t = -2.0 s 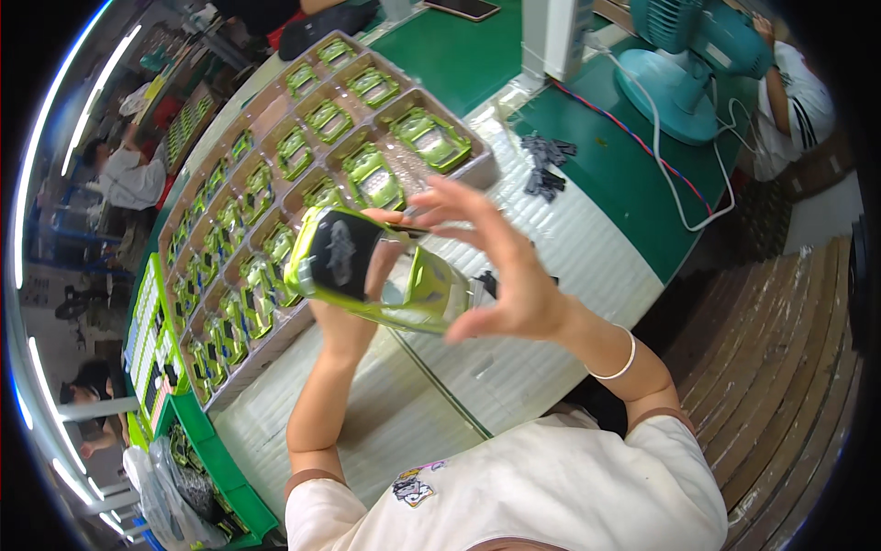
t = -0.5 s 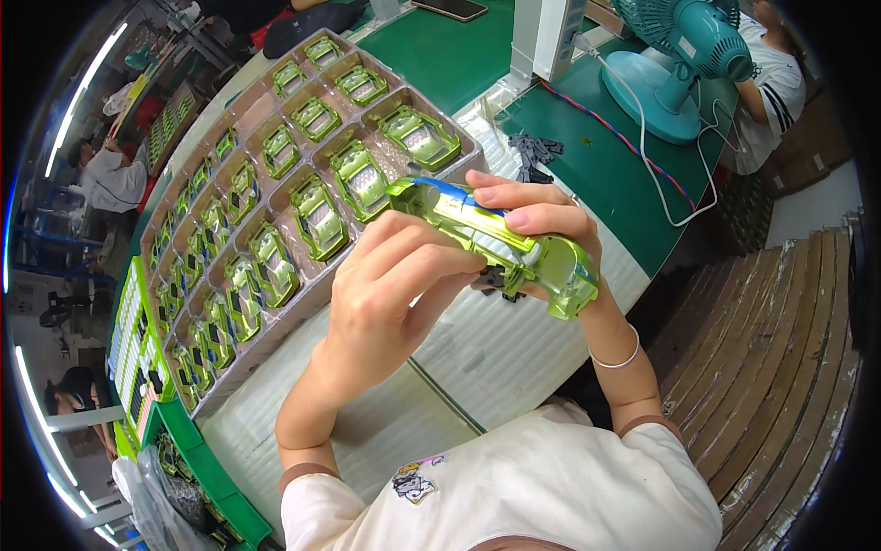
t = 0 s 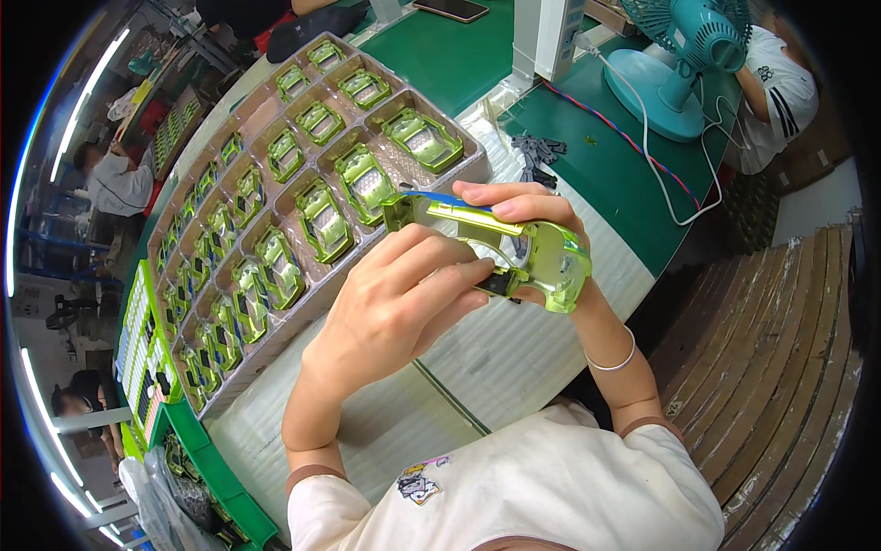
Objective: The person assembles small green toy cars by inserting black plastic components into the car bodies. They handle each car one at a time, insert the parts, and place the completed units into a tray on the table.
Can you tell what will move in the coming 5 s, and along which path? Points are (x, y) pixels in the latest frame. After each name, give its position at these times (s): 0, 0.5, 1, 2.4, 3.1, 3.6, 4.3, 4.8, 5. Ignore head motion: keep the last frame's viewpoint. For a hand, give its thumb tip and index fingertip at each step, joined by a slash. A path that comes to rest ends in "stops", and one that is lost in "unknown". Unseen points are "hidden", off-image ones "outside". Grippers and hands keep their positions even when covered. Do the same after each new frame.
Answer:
green toy car body: (493, 245) (499, 248) (494, 266) (505, 263) (522, 274) (540, 268) (550, 294) (548, 291) (542, 277)
left hand: (468, 294)/(484, 267) (462, 284)/(473, 265) (461, 307)/(483, 284) (477, 296)/(486, 285) (485, 261)/(479, 205) (518, 317)/(507, 231) (523, 336)/(522, 253) (518, 335)/(514, 253) (511, 329)/(503, 242)
right hand: (481, 291)/(497, 212) (479, 294)/(500, 215) (481, 312)/(497, 236) (477, 318)/(501, 214) (486, 271)/(485, 243) (519, 250)/(530, 219) (528, 277)/(545, 247) (527, 278)/(544, 249) (515, 264)/(533, 238)

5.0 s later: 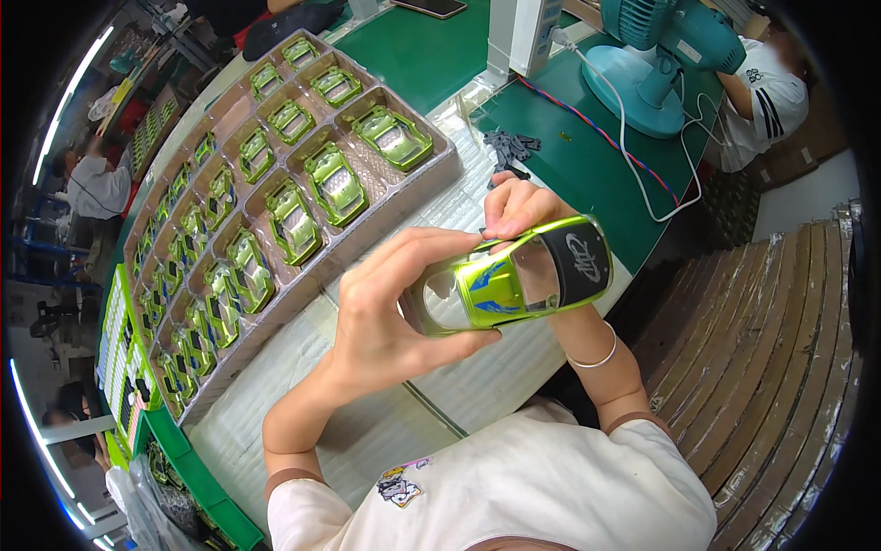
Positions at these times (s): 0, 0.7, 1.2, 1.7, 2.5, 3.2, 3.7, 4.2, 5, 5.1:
green toy car body: (512, 278) (501, 240) (301, 144) (229, 118) stops
green toy car body: (204, 147) (204, 147) (204, 147) (204, 147) (210, 112) (423, 163) (533, 170) (522, 169) (519, 162) (520, 161)
left hand: (482, 332)/(471, 243) (485, 297)/(465, 214) (230, 107)/(224, 104) (223, 147)/(198, 162) (207, 104)/(219, 110) (410, 210)/(376, 159) (464, 257)/(456, 210) (449, 274)/(456, 265) (437, 277)/(437, 255) (442, 278)/(443, 253)
right hand: (484, 265)/(502, 238) (494, 227)/(485, 197) (492, 209)/(490, 176) (535, 176)/(518, 180) (529, 169)/(522, 178) (482, 230)/(447, 174) (565, 154)/(540, 138) (528, 170)/(534, 130) (523, 168)/(528, 125) (521, 173)/(525, 129)

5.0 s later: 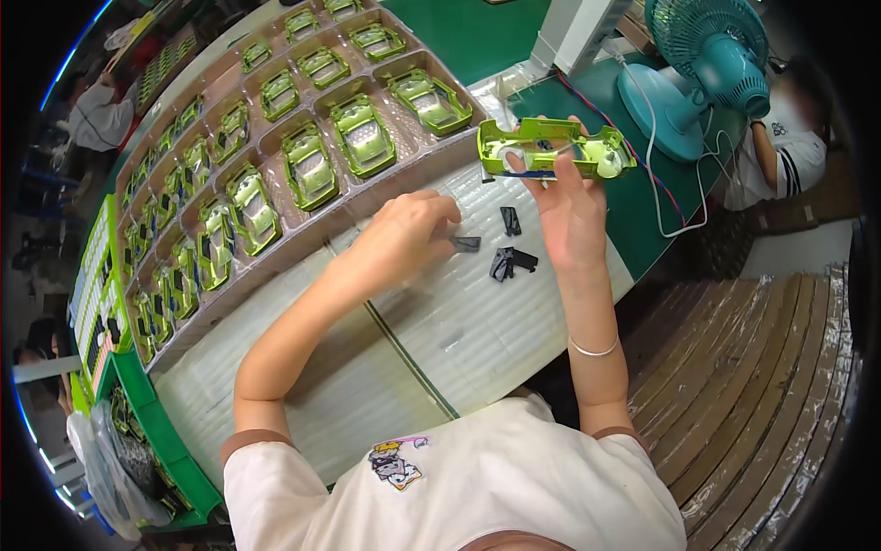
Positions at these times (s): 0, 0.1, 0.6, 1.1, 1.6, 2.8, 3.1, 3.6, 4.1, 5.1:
green toy car body: (555, 150) (557, 149) (551, 164) (504, 226) (501, 235) (536, 216) (535, 223) (499, 234) (495, 238) (509, 241)
small black plastic insert: (465, 244) (469, 244) (480, 242) (519, 251) (520, 264) hidden hidden (522, 263) (527, 271) (538, 272)
left hand: (448, 248)/(452, 225) (454, 249)/(458, 224) (461, 255)/(464, 240) (466, 260)/(482, 255) (466, 262)/(479, 262) (513, 270)/(517, 259) (504, 278)/(510, 266) (472, 276)/(502, 258) (468, 275)/(493, 258) (478, 279)/(508, 264)
right hand: (562, 155)/(569, 118) (560, 159)/(566, 121) (511, 189)/(571, 123) (484, 282)/(520, 195) (484, 274)/(517, 205) (491, 269)/(547, 179) (490, 284)/(544, 185) (472, 283)/(502, 196) (469, 286)/(500, 208) (482, 302)/(515, 203)

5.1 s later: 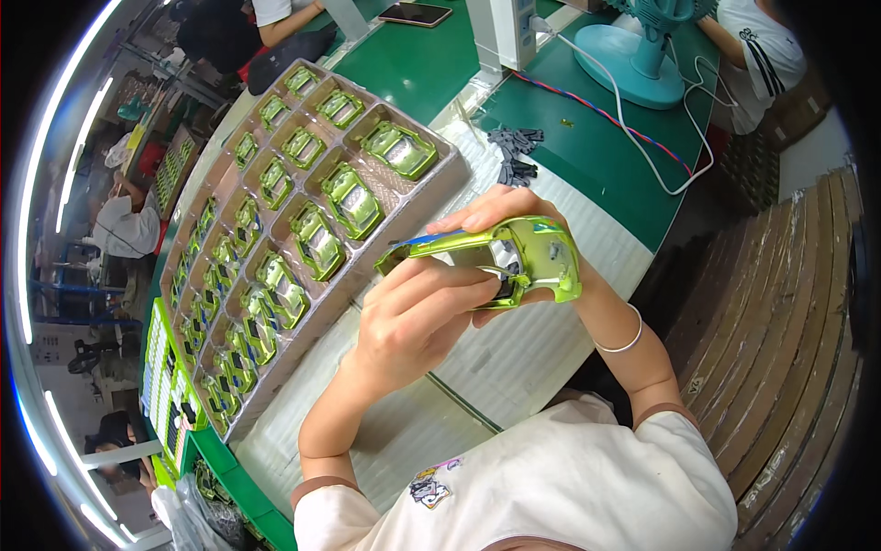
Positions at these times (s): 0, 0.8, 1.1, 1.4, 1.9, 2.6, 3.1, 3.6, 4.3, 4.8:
green toy car body: (489, 262) (482, 266) (486, 272) (510, 259) (536, 212) (508, 198) (497, 195) (530, 198) (531, 210) (527, 214)
left hand: (474, 304)/(490, 285) (485, 311)/(493, 288) (489, 318)/(501, 297) (488, 311)/(503, 297) (519, 294)/(507, 280) (517, 265)/(494, 260) (514, 258)/(500, 250) (497, 273)/(506, 266) (491, 274)/(508, 267) (494, 299)/(500, 283)
right hand: (475, 326)/(469, 230) (479, 338)/(460, 234) (491, 342)/(471, 240) (498, 340)/(496, 230) (531, 292)/(508, 173) (486, 266)/(468, 154) (492, 250)/(472, 149) (531, 255)/(500, 164) (513, 277)/(510, 161) (518, 285)/(506, 167)

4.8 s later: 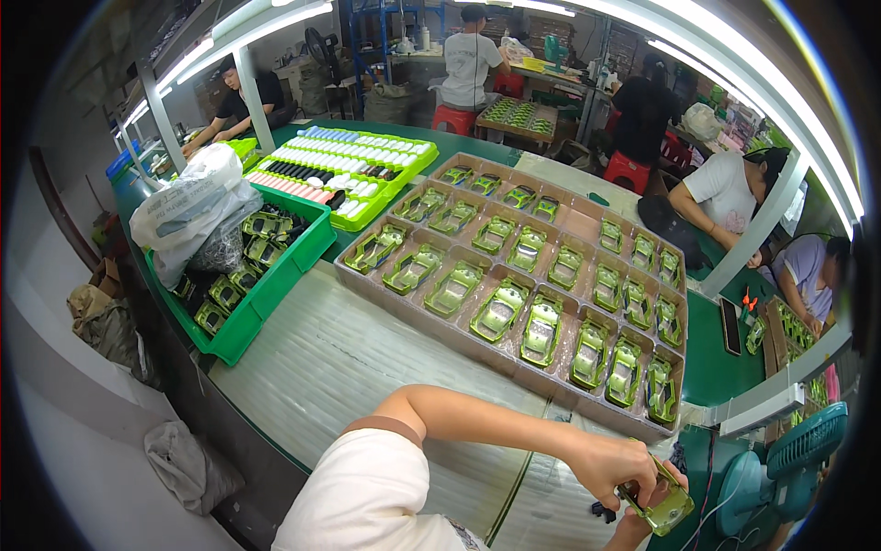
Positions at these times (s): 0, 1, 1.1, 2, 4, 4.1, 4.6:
green toy car body: (658, 496) (644, 492) (644, 497) (640, 517) (706, 489) (694, 482) (653, 478)
small black plastic insert: hidden hidden hidden hidden (649, 450) (656, 427) (653, 457)
left hand: (616, 508)/(630, 507) (654, 477)/(667, 456) (653, 476)/(665, 453) (606, 522)/(653, 489) (645, 448)/(649, 444) (651, 427)/(660, 424) (642, 453)/(658, 443)
right hand: (622, 515)/(674, 468) (663, 482)/(676, 449) (643, 493)/(664, 458) (635, 492)/(656, 498) (708, 494)/(721, 490) (673, 482)/(717, 475) (620, 494)/(676, 461)

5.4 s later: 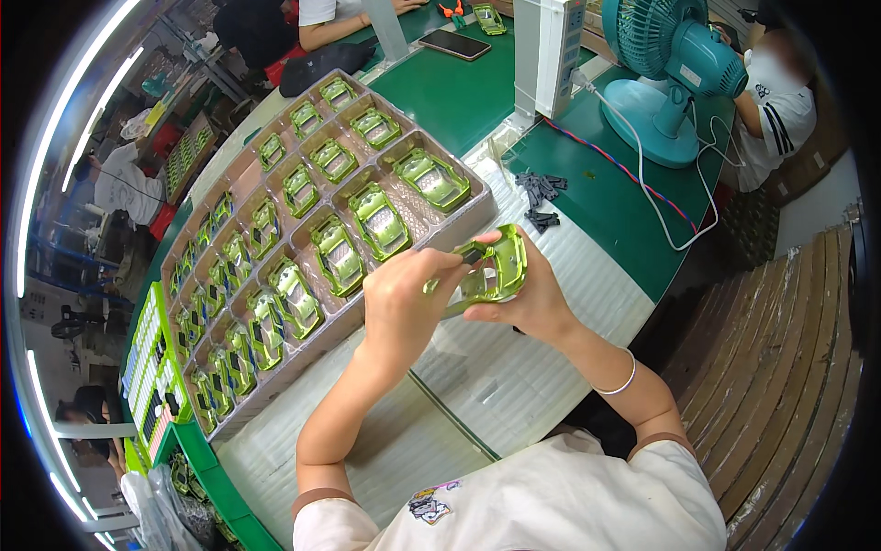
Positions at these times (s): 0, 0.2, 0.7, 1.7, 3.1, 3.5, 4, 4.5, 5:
green toy car body: (485, 269) (480, 276) (482, 279) (408, 285) (418, 290) (446, 254) (294, 168) (249, 178) (249, 178)
left hand: (463, 268)/(452, 262) (456, 274)/(444, 271) (463, 268)/(473, 243) (439, 260)/(423, 238) (416, 248)/(417, 228) (426, 287)/(428, 197) (303, 163)/(271, 155) (233, 179)/(217, 198) (240, 190)/(225, 211)
right hand: (461, 321)/(476, 244) (455, 328)/(473, 252) (454, 329)/(474, 249) (432, 348)/(453, 273) (476, 363)/(471, 231) (482, 320)/(509, 224) (465, 298)/(485, 219) (474, 291)/(472, 235) (474, 294)/(466, 253)

